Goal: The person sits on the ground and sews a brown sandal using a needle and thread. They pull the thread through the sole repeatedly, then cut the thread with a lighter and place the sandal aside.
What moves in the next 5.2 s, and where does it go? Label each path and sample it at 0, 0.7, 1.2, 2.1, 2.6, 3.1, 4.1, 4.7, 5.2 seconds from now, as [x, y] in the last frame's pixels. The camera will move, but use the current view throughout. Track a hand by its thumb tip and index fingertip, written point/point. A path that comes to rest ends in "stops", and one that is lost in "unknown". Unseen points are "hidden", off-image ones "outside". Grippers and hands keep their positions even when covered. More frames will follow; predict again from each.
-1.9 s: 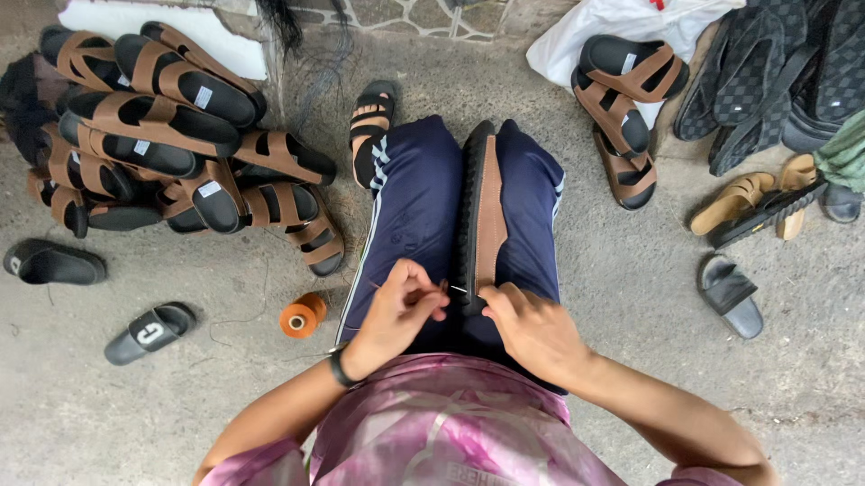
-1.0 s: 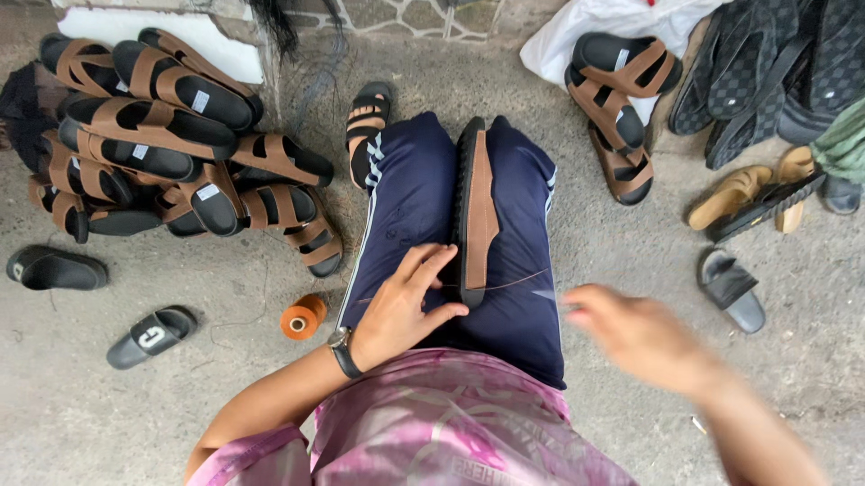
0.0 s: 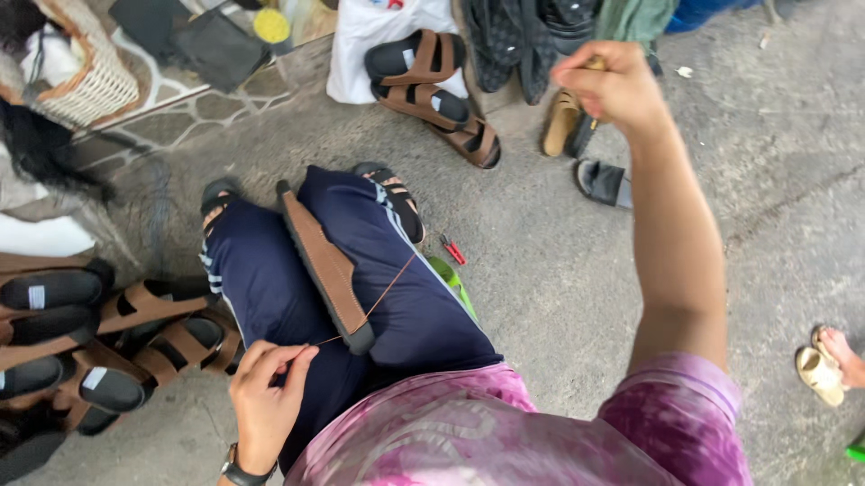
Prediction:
brown sandal with black sole: [324, 267] [320, 262] [319, 258] [326, 261] [327, 271] [318, 271] [346, 303] [319, 316] [308, 305]
sewing awl needle: [595, 74] hidden hidden [367, 326] [356, 344] [390, 325] hidden [433, 389] [385, 361]
orange thread: [392, 286] [333, 337] [336, 336] [271, 367] [355, 351] [274, 401] [427, 360] [342, 370] [282, 343]
left hand: [309, 350]/[305, 351] [361, 350]/[326, 302] [366, 345]/[333, 300] [369, 350]/[333, 329] [362, 360]/[339, 341] [366, 353]/[372, 359] [401, 380]/[371, 329] [293, 358]/[337, 363] [236, 316]/[242, 311]
right hand: [555, 77]/[558, 77] [394, 312]/[356, 319] [396, 307]/[360, 316] [381, 334]/[371, 317] [375, 349]/[362, 335] [398, 356]/[373, 318] [584, 184]/[589, 177] [427, 380]/[408, 376] [404, 363]/[378, 353]

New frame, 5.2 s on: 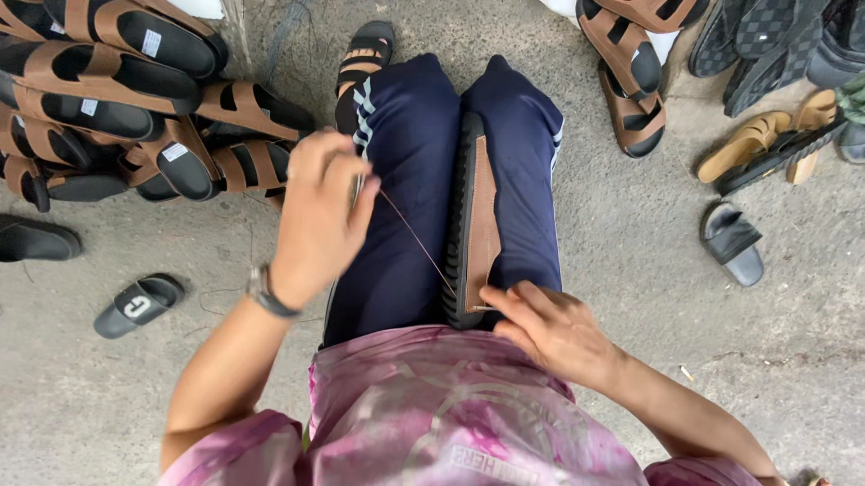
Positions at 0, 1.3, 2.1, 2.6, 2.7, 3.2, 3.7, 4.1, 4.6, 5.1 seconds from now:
sewing awl needle: [487, 308] [486, 301] [492, 314] [516, 302] [512, 305] [498, 316] [504, 325] [510, 331] [488, 298] [488, 298]
orange thread: [416, 240] [461, 294] [484, 318] [493, 312] [493, 314] [478, 315] [514, 291] [476, 316] [433, 249] [385, 251]
left hand: [388, 187]/[393, 183] [450, 321]/[450, 320] [468, 328]/[470, 326] [498, 335]/[496, 297] [497, 361]/[485, 293] [489, 334]/[478, 336] [466, 350]/[467, 331] [454, 288]/[462, 308] [413, 183]/[405, 196] [470, 326]/[465, 237]
right hand: [504, 321]/[483, 296] [485, 315]/[489, 297] [513, 320]/[506, 315] [530, 317]/[521, 314] [533, 353]/[528, 354] [521, 326]/[506, 316] [827, 254]/[829, 252] [506, 341]/[494, 325] [508, 311]/[489, 295] [521, 310]/[484, 292]

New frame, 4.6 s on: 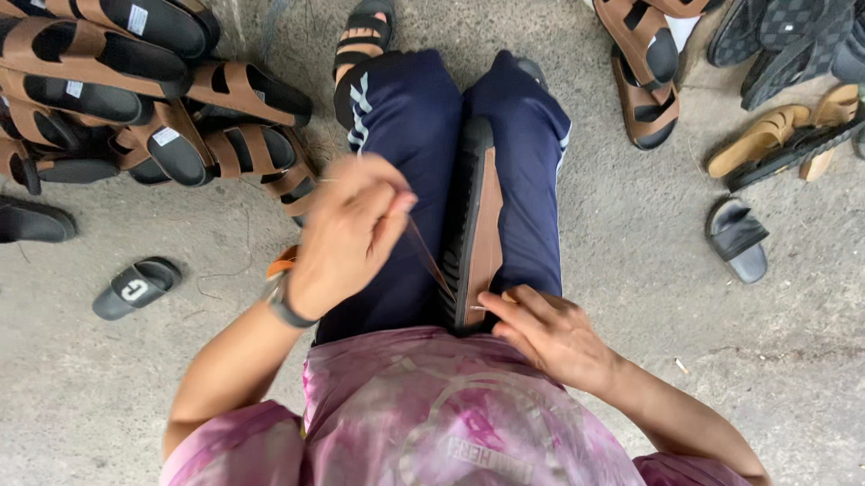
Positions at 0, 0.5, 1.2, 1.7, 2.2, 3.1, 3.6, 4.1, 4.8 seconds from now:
brown sandal with black sole: [474, 224] [477, 233] [463, 234] [467, 231] [473, 234] [474, 235] [473, 235] [475, 233] [463, 264]
sewing awl needle: [484, 308] [484, 306] [484, 304] hidden hidden [485, 312] [475, 308] [467, 304] [472, 321]
orange thread: [428, 257] [379, 258] [346, 315] [500, 318] [506, 315] [423, 268] [365, 262] [365, 262] [449, 313]
left hand: [408, 193]/[399, 206] [464, 335]/[462, 246] [443, 333]/[444, 333] [473, 322]/[489, 304] [473, 356]/[471, 326] [413, 239]/[407, 224] [463, 326]/[463, 248] [462, 332]/[467, 256] [445, 323]/[448, 309]
right hand: [504, 322]/[485, 305] [518, 322]/[480, 302] [483, 318]/[488, 303] [580, 344]/[521, 318] [811, 296]/[781, 299] [517, 324]/[485, 304] [518, 321]/[483, 301] [476, 318]/[478, 305] [472, 334]/[478, 317]

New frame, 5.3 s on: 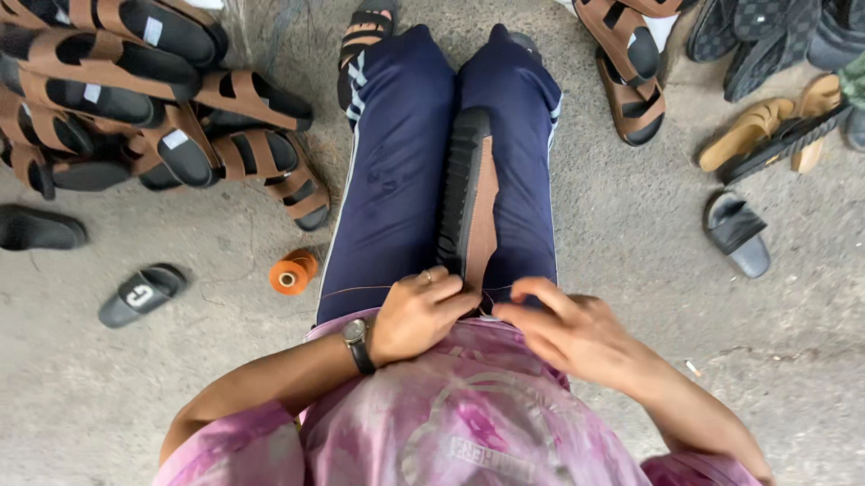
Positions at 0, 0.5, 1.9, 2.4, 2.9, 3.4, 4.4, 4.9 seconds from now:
brown sandal with black sole: [469, 211] [453, 204] [458, 195] [462, 196] [461, 198] [468, 194] [455, 213] [462, 191]
sewing awl needle: hidden hidden hidden [466, 265] [461, 261] [464, 261] [484, 285] [492, 267]
orange thread: [492, 296] [502, 261] [361, 219] [365, 218] [442, 259] [447, 256] [348, 275] [478, 267]
left hand: [470, 298]/[475, 300] [443, 307]/[432, 301] [445, 278]/[446, 214] [451, 279]/[439, 235] [447, 274]/[445, 250] [461, 287]/[448, 249] [470, 308]/[446, 304] [454, 276]/[425, 272]

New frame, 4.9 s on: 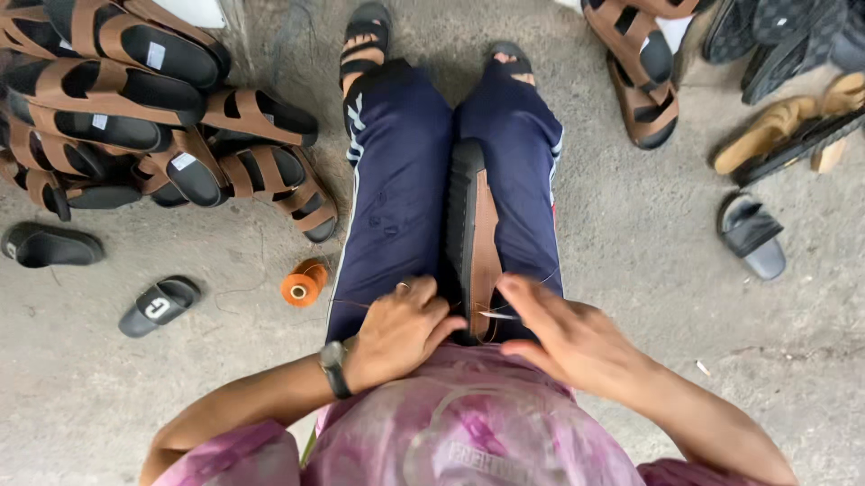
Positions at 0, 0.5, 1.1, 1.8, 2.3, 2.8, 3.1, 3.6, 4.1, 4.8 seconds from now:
brown sandal with black sole: [473, 239] [471, 218] [472, 234] [470, 236] [468, 233] [472, 236] [469, 222] [470, 232] stops
sewing awl needle: [503, 316] [501, 321] [489, 309] [477, 296] [500, 306] [520, 317] [533, 323] [487, 287] [475, 284] hidden
orange thread: [489, 309] [445, 262] [385, 245] [457, 291] [371, 304] [501, 299] [458, 282] [392, 226] [387, 224] [499, 295]
left hand: [465, 324]/[436, 317] [419, 180]/[428, 215] [469, 316]/[462, 246] [450, 299]/[451, 290] [477, 324]/[475, 316] [462, 313]/[443, 314] [452, 222]/[478, 253] [455, 284]/[452, 226] [473, 306]/[463, 252] [485, 305]/[497, 285]
right hand: [522, 337]/[511, 289] [501, 314]/[493, 299] [522, 313]/[487, 290] [489, 311]/[484, 290] [527, 322]/[510, 312] [568, 329]/[552, 308] [515, 320]/[501, 309] [522, 296]/[487, 281] [493, 293]/[487, 279] [565, 317]/[526, 298]

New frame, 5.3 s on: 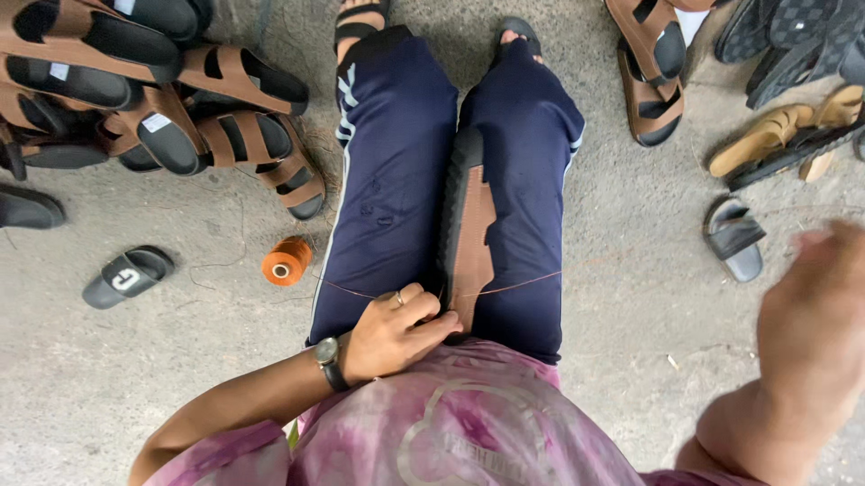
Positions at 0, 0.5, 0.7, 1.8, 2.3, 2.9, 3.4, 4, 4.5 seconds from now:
brown sandal with black sole: [468, 234] [476, 231] [476, 231] [478, 233] [477, 232] [478, 239] [490, 216] [483, 229] [480, 234]
sewing awl needle: hidden [538, 332] [531, 324] [483, 278] hidden hidden hidden hidden [490, 273]
orange thread: [507, 288] [485, 307] [450, 243] [453, 287] [515, 286] [513, 291] [462, 232] [378, 243] [452, 265]
left hand: [460, 326]/[450, 319] [458, 256]/[485, 277] [451, 149]/[456, 204] [455, 295]/[438, 294] [482, 295]/[500, 276] [482, 323]/[460, 283] [470, 182]/[474, 219] [475, 288]/[475, 229] [437, 264]/[437, 266]
right hand: [780, 250]/[796, 237] [512, 329]/[499, 317] [499, 308]/[485, 295] [491, 299]/[497, 276] [587, 314]/[529, 290] [771, 273]/[750, 253] [513, 292]/[494, 286] [536, 280]/[495, 259] [492, 298]/[503, 273]

